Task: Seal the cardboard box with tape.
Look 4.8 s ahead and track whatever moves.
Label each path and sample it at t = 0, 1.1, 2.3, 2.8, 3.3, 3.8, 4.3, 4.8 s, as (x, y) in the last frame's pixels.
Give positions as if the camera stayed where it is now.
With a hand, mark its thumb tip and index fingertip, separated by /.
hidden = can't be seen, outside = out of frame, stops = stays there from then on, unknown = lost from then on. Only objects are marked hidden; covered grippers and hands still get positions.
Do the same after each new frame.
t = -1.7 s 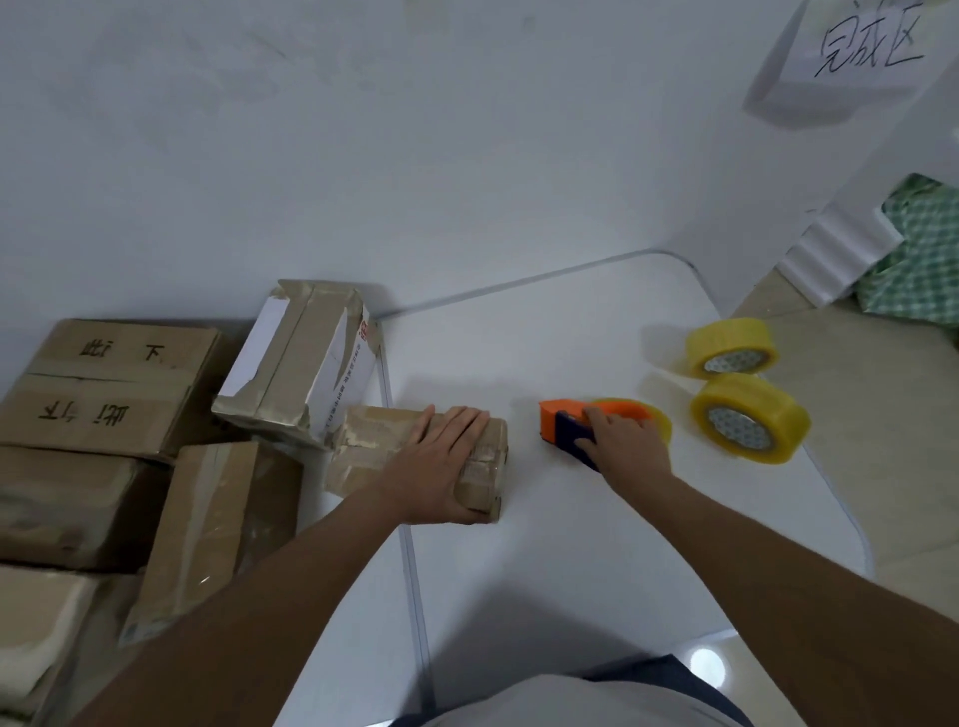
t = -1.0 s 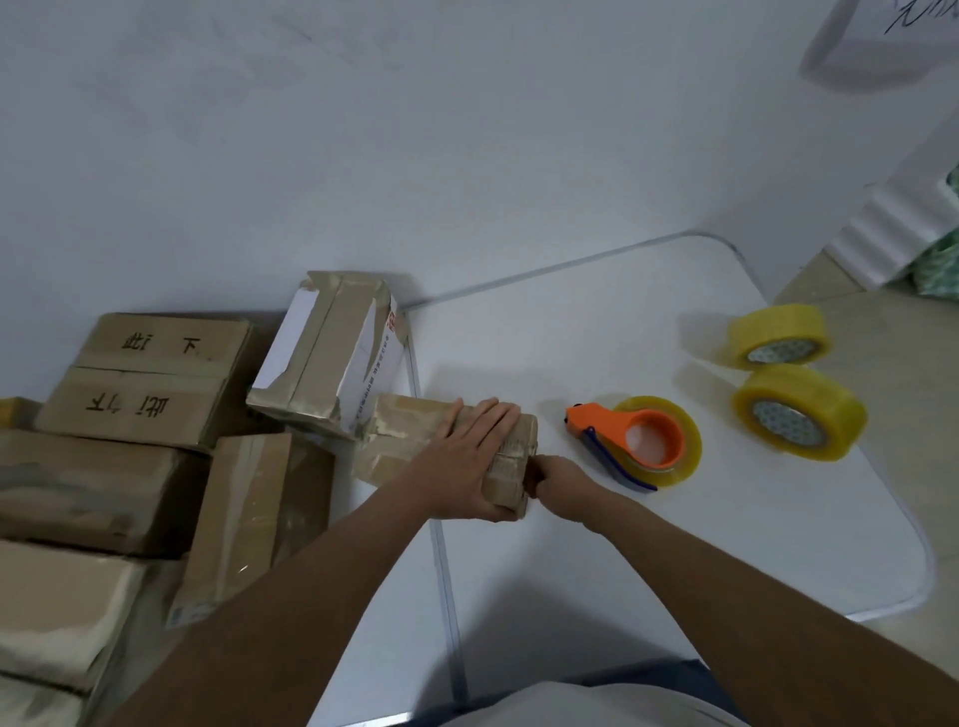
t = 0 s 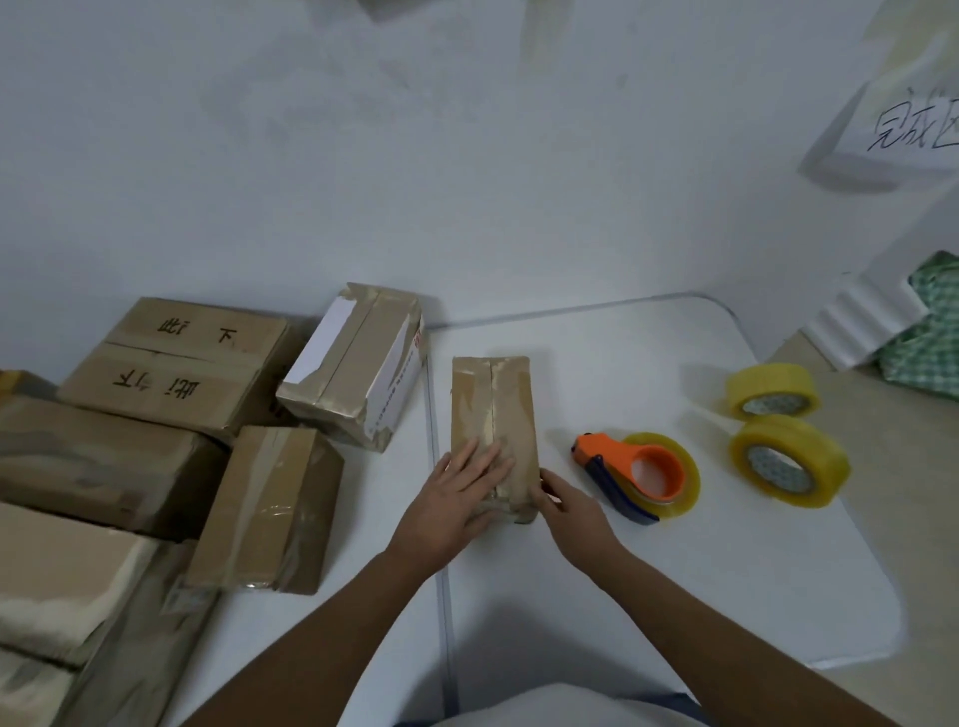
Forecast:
small brown cardboard box: (494, 435) (503, 422) stops
orange and blue tape dispenser: (637, 474) (643, 462) (617, 463) (612, 468) (665, 460) (661, 460) (660, 455) (651, 462)
left hand: (496, 506)/(508, 455) (506, 491)/(519, 446) (532, 433)/(545, 438) (509, 442)/(517, 447) (424, 461)/(426, 470) (469, 470)/(437, 484) (482, 469)/(445, 483) (476, 459)/(439, 468)
right hand: (535, 486)/(526, 467) (625, 489)/(643, 482) (613, 409)/(620, 443) (594, 412)/(607, 438) (634, 414)/(668, 448) (628, 417)/(667, 451) (629, 417)/(665, 447) (622, 422)/(667, 456)

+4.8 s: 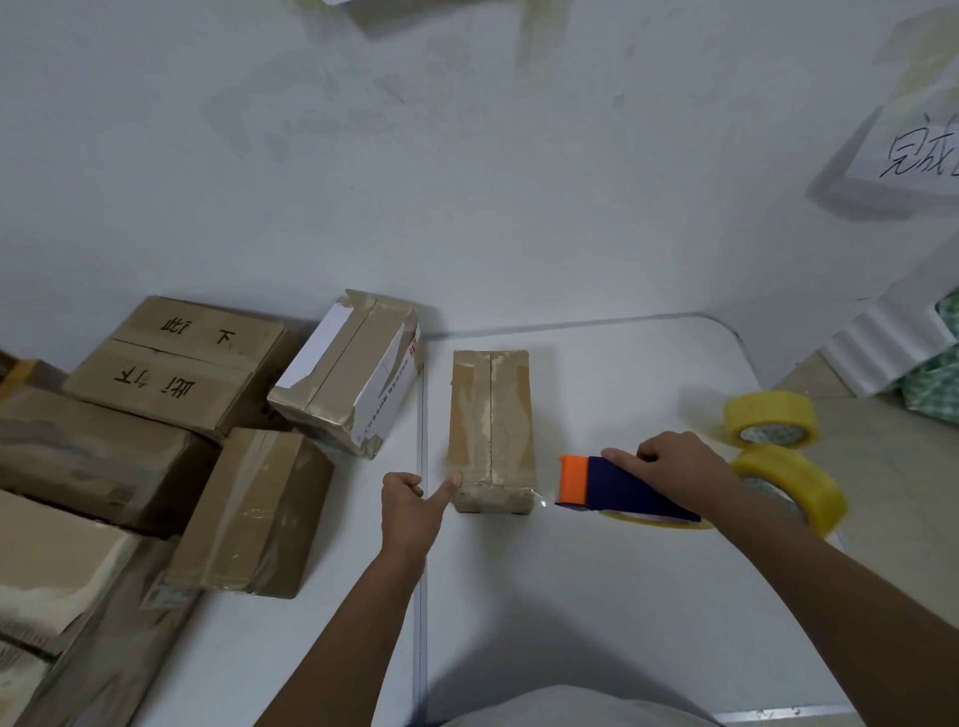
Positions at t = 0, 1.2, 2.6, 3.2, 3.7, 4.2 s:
left hand: (457, 474)/(421, 480) (551, 463)/(558, 430) (544, 458)/(531, 439) (548, 465)/(538, 441) (531, 443)/(542, 429) (525, 484)/(526, 441)
right hand: (606, 446)/(651, 483) (605, 457)/(643, 488) (625, 447)/(651, 461) (613, 479)/(632, 475) (576, 456)/(545, 477) (565, 470)/(560, 483)

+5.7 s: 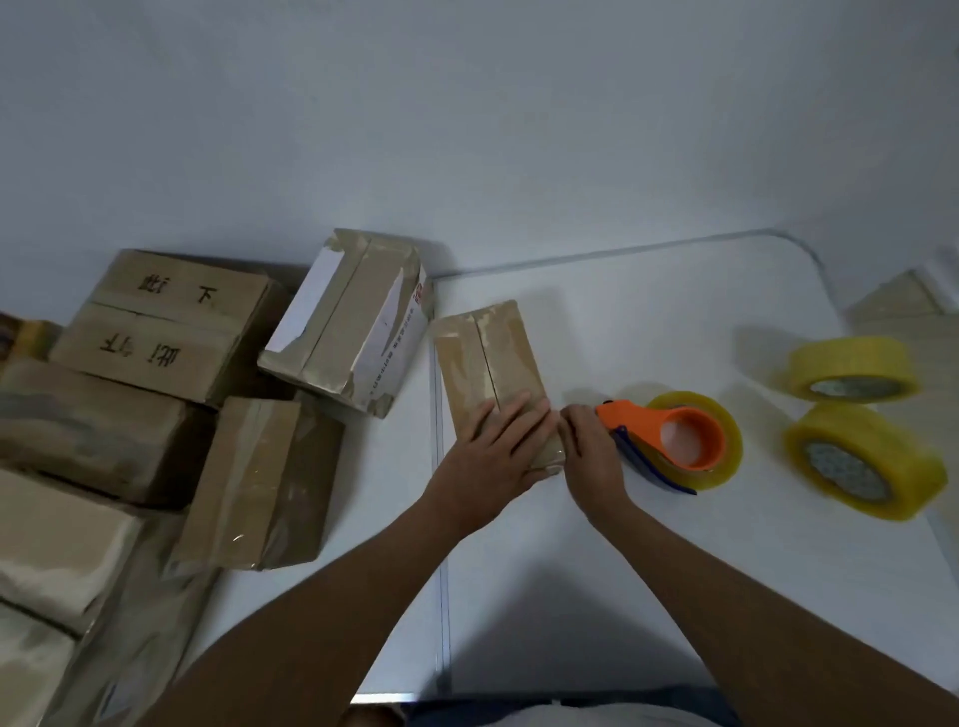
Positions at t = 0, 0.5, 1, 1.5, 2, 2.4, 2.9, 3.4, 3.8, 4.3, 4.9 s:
small brown cardboard box: (496, 388) (493, 388) (490, 393) (479, 417) (471, 415) (472, 411) (473, 410) (478, 410) (468, 429) (475, 530) (512, 490)
left hand: (542, 466)/(546, 411) (544, 463)/(544, 410) (543, 467)/(545, 412) (407, 459)/(425, 461) (435, 481)/(445, 478) (450, 466)/(460, 474) (441, 477)/(452, 465) (464, 500)/(463, 435) (524, 492)/(464, 410) (434, 509)/(416, 426) (493, 469)/(478, 439)
right hand: (560, 420)/(558, 442) (566, 450)/(561, 427) (555, 449)/(555, 415) (476, 482)/(479, 412) (478, 479)/(482, 417) (478, 479)/(483, 419) (474, 477)/(483, 419) (482, 480)/(479, 421) (530, 432)/(529, 401) (537, 460)/(534, 434) (562, 472)/(566, 438)

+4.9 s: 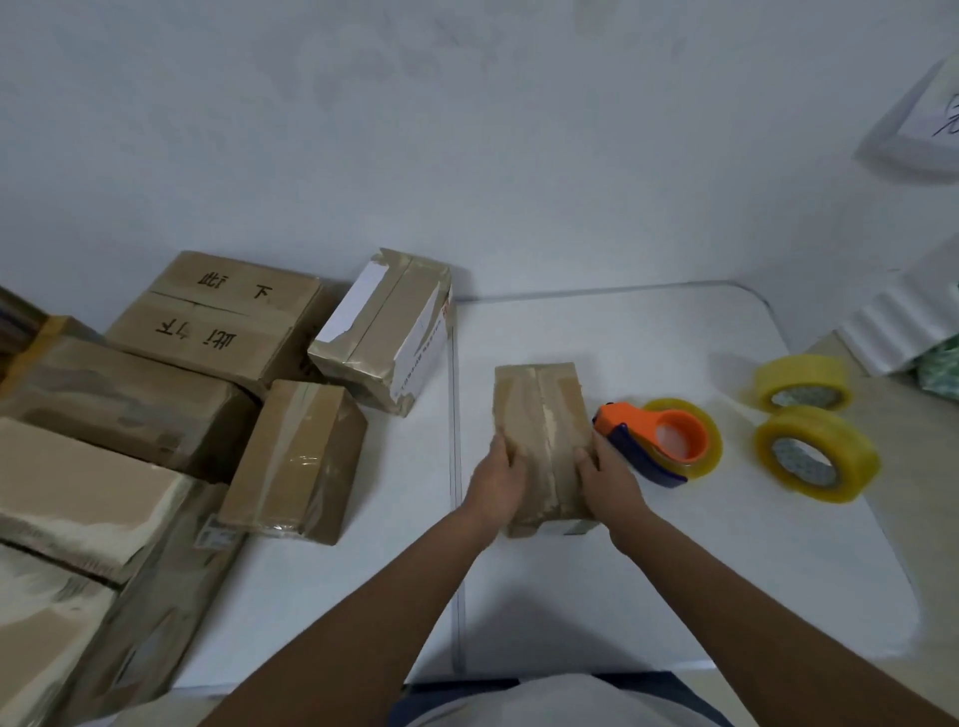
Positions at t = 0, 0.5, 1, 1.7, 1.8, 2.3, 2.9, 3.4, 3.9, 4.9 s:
small brown cardboard box: (545, 447) (544, 418) (550, 391) (545, 367) stops
orange and blue tape dispenser: (659, 439) (659, 435) (657, 435) (680, 444) (675, 442) (651, 443) (634, 419) (689, 423) (690, 409) (669, 414)
left hand: (521, 442)/(504, 423) (538, 483)/(540, 424) (552, 453)/(558, 401) (591, 387)/(597, 408) (593, 387)/(602, 414) (582, 406)/(592, 410) (547, 392)/(558, 397) (474, 388)/(475, 398) (517, 403)/(489, 412) (517, 399)/(480, 405)
right hand: (580, 447)/(580, 423) (654, 453)/(657, 437) (642, 457)/(660, 437) (706, 396)/(727, 445) (698, 395)/(712, 439) (665, 394)/(670, 425) (629, 371)/(648, 405) (668, 385)/(691, 410) (663, 369)/(695, 397) (644, 379)/(684, 409)

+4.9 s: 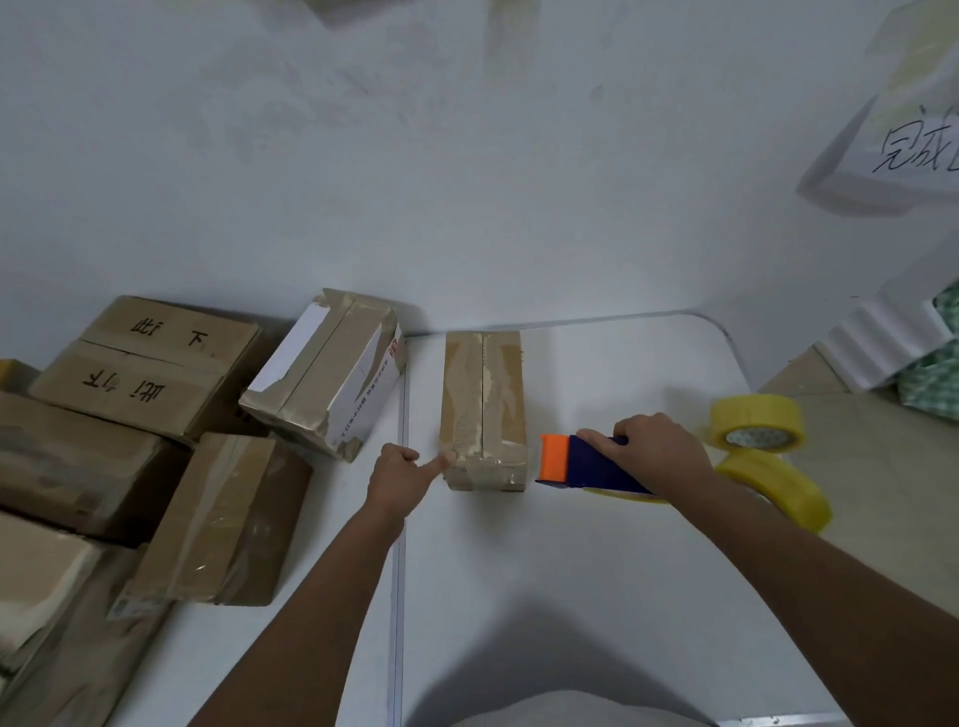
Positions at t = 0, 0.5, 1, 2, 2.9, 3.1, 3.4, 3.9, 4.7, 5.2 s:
small brown cardboard box: (484, 411) (484, 411) (484, 411) (483, 405) (477, 404) (474, 404) (474, 408) (472, 421) (461, 439) (460, 438)
orange and blue tape dispenser: (608, 465) (605, 467) (608, 467) (618, 465) (606, 450) (622, 435) (607, 433) (595, 455) stops
left hand: (453, 450)/(418, 455) (399, 450)/(421, 466) (394, 432)/(395, 410) (523, 437)/(534, 411) (525, 434)/(528, 409) (523, 439)/(529, 415) (518, 433)/(528, 403) (510, 446)/(528, 422) (479, 486)/(496, 455) (491, 519)/(493, 464)
right hand: (581, 429)/(625, 458) (580, 428)/(624, 460) (586, 427)/(625, 462) (593, 439)/(633, 458) (601, 435)/(618, 436) (610, 418)/(629, 419) (593, 432)/(615, 428) (537, 472)/(538, 470) (538, 489)/(535, 504) (547, 493)/(543, 508)

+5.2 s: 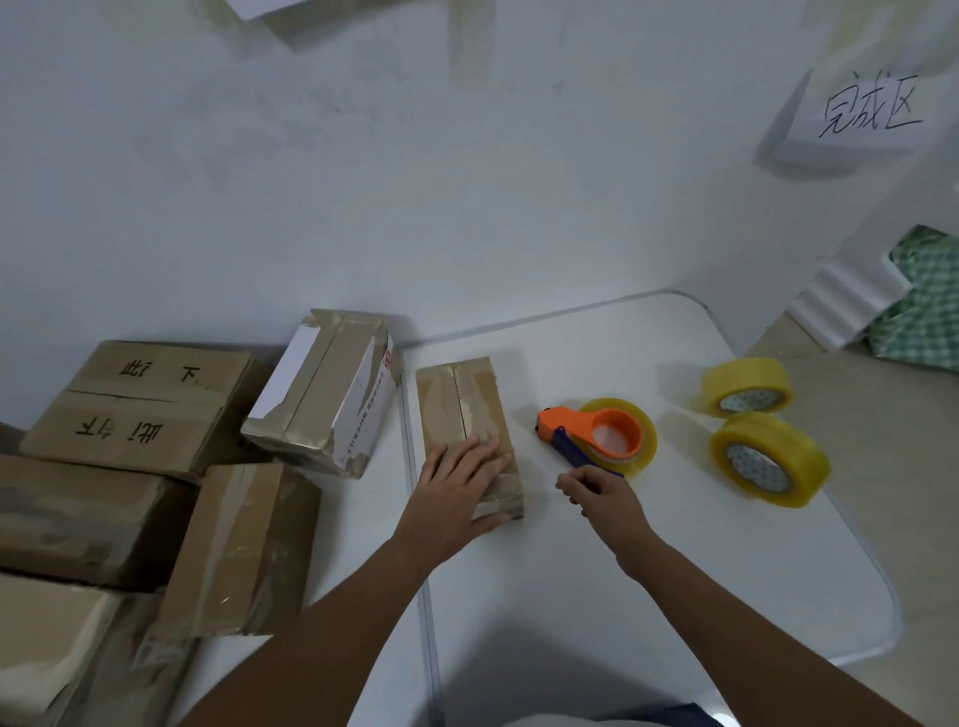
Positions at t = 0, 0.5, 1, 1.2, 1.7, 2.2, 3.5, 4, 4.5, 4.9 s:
left hand: (509, 512)/(503, 458) (520, 496)/(505, 445) (520, 492)/(505, 443) (519, 489)/(504, 441) (514, 488)/(502, 439) (512, 501)/(506, 443) (406, 510)/(419, 511) (410, 500)/(418, 500) (426, 484)/(425, 472) (407, 500)/(414, 490)
right hand: (560, 478)/(558, 493) (561, 472)/(557, 487) (540, 455)/(542, 472) (521, 452)/(522, 469) (534, 461)/(525, 447) (516, 502)/(516, 458) (449, 509)/(450, 454) stops

